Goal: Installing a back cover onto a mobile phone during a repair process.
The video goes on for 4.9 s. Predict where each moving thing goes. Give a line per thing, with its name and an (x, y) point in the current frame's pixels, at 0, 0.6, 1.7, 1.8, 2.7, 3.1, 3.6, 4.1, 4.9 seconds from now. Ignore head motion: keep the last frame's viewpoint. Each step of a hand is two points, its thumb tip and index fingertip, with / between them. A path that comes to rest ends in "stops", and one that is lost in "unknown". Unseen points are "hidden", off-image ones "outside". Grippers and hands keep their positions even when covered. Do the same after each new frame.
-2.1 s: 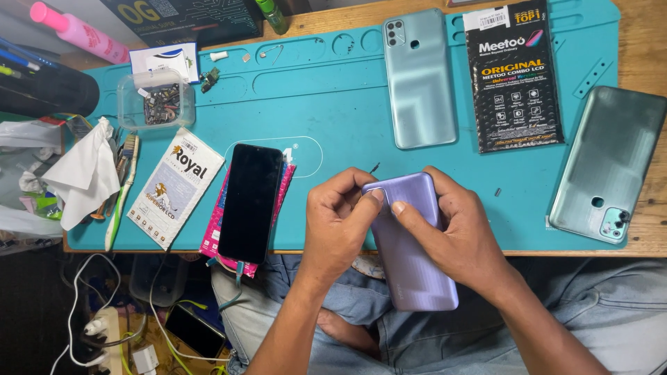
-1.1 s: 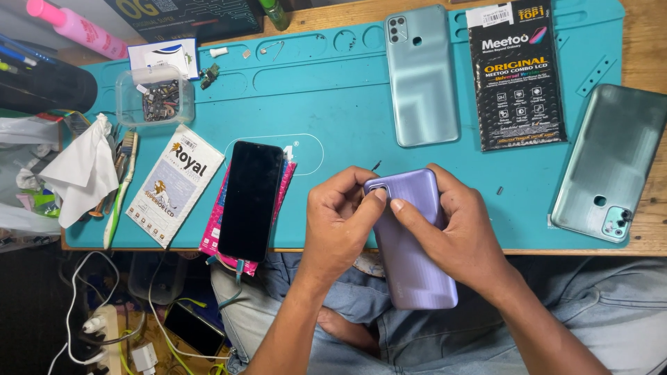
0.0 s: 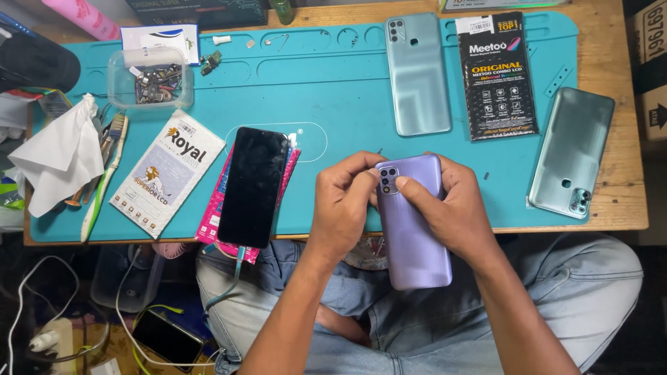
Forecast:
left hand: (374, 175)/(398, 178) (386, 179)/(394, 182) (388, 173)/(396, 167) (389, 173)/(396, 169) (393, 188)/(397, 150) (392, 188)/(397, 156) (390, 178)/(393, 182) (381, 183)/(394, 173) (373, 175)/(394, 169)
right hand: (397, 173)/(414, 188) (398, 182)/(414, 195) (413, 167)/(418, 186) (413, 169)/(418, 188) (416, 169)/(418, 179) (417, 168)/(417, 175) (409, 178)/(412, 184) (414, 174)/(417, 182) (414, 175)/(418, 183)

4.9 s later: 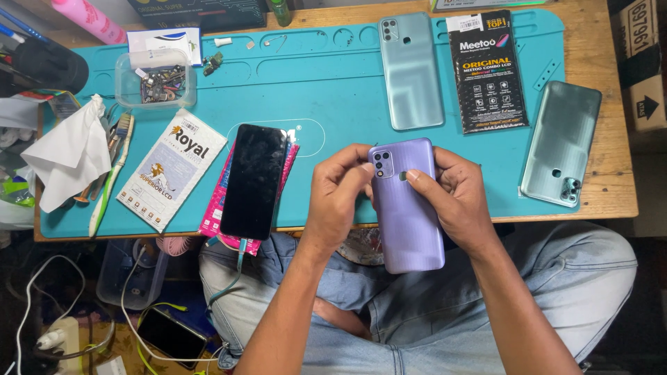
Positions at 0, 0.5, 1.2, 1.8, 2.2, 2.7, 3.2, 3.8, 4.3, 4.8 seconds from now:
purple smartphone: (407, 205) (406, 206) (403, 204) (398, 192) (399, 179) (420, 179) (414, 155) (419, 137) (425, 143) (430, 144)
left hand: (368, 166)/(388, 160) (378, 174)/(387, 166) (380, 176)/(386, 166) (362, 156)/(377, 156) (347, 161)/(373, 142) (334, 161)/(361, 148) (364, 172)/(362, 142) (437, 211)/(387, 118) (453, 209)/(402, 117) (454, 211)/(412, 115)
right hand: (407, 165)/(410, 173) (404, 165)/(407, 173) (408, 170)/(411, 174) (403, 168)/(408, 141) (373, 197)/(414, 113) (434, 165)/(398, 140) (445, 133)/(397, 134) (452, 130)/(406, 132) (455, 136)/(405, 138) (464, 138)/(413, 131)

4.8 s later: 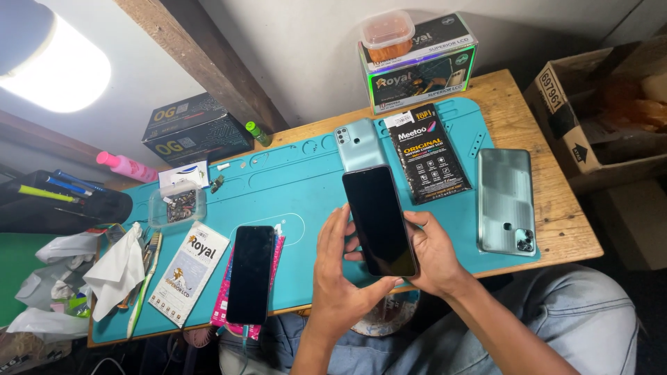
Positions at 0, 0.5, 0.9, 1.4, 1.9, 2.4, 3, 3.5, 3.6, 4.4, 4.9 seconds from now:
purple smartphone: (380, 221) (385, 224) (388, 224) (387, 223) (387, 221) (387, 223) (388, 222) (387, 222) (386, 222) (359, 243) (362, 246)
left hand: (400, 279)/(347, 208) (397, 278)/(355, 207) (399, 279)/(357, 207) (399, 277)/(355, 208) (400, 278)/(354, 208) (402, 279)/(354, 208) (400, 278)/(355, 209) (399, 278)/(355, 209) (399, 278)/(355, 209) (348, 229)/(330, 181) (347, 231)/(337, 187)
right hand: (405, 213)/(365, 212) (412, 197)/(365, 220) (412, 196)/(353, 203) (411, 202)/(354, 200) (413, 205)/(371, 217) (412, 204)/(371, 217) (415, 208)/(375, 221) (416, 206)/(378, 217) (417, 206)/(379, 216) (360, 247)/(332, 224) (359, 248)/(339, 215)

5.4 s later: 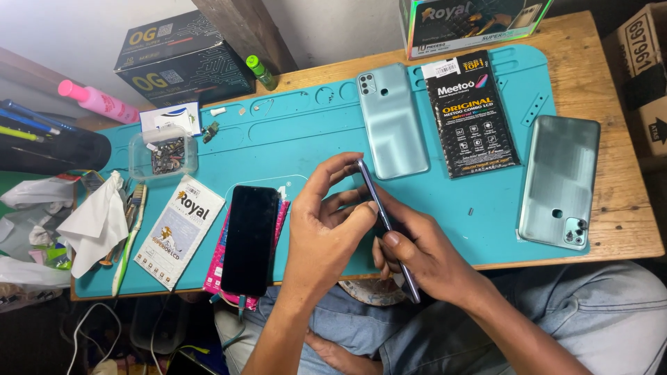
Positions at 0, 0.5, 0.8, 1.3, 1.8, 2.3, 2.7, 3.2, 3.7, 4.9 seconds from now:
purple smartphone: (389, 229) (388, 229) (387, 229) (390, 231) (411, 205) (421, 203) (418, 207) (430, 210) (418, 206) (416, 204)
left hand: (370, 209)/(362, 154) (372, 210)/(362, 156) (372, 210)/(364, 156) (372, 211)/(362, 157) (359, 222)/(342, 177) (367, 235)/(354, 199) (369, 239)/(359, 201) (370, 240)/(360, 202) stops
right hand: (385, 233)/(359, 186) (384, 234)/(360, 186) (384, 233)/(359, 186) (387, 234)/(359, 191) (441, 182)/(375, 186) (451, 179)/(391, 190) (452, 187)/(383, 187) (463, 173)/(389, 167) (451, 179)/(384, 181) (446, 183)/(391, 183)

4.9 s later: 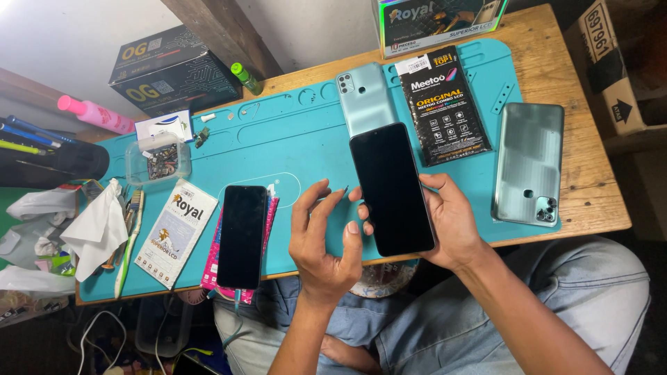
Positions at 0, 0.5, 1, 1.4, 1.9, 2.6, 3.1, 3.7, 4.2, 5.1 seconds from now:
purple smartphone: (392, 191) (399, 194) (398, 195) (395, 192) (391, 186) (393, 188) (395, 186) (394, 190) (398, 205) (383, 239)
left hand: (348, 222)/(342, 193) (348, 221)/(342, 194) (348, 221)/(343, 194) (349, 221)/(343, 194) (350, 221)/(343, 195) (349, 220)/(344, 195) (349, 220)/(343, 195) (346, 221)/(342, 195) (299, 216)/(312, 192) (341, 206)/(330, 188)
right hand: (417, 169)/(368, 173) (428, 157)/(371, 170) (427, 159)/(370, 173) (421, 165)/(372, 176) (419, 162)/(367, 171) (417, 167)/(368, 172) (422, 161)/(371, 170) (421, 159)/(366, 170) (395, 204)/(388, 164) (389, 231)/(381, 179)

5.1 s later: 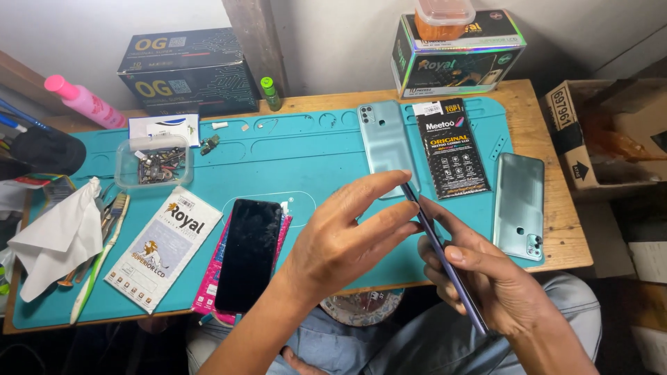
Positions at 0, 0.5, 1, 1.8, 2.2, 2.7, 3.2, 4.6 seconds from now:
purple smartphone: (444, 257) (466, 261) (446, 243) (454, 239) (460, 226) (428, 244) (441, 205) (426, 285)
left hand: (414, 223)/(411, 205) (410, 218)/(402, 185) (390, 231)/(377, 185) (430, 256)/(439, 240) (435, 281)/(443, 255) (414, 233)/(415, 220) (411, 263)/(396, 252) (377, 245)/(392, 248)
right hand: (450, 250)/(417, 203) (480, 247)/(440, 251) (463, 257)/(466, 183) (450, 211)/(456, 176) (460, 195)/(463, 173) (417, 254)/(428, 187) (460, 187)/(451, 190) (405, 297)/(386, 245)

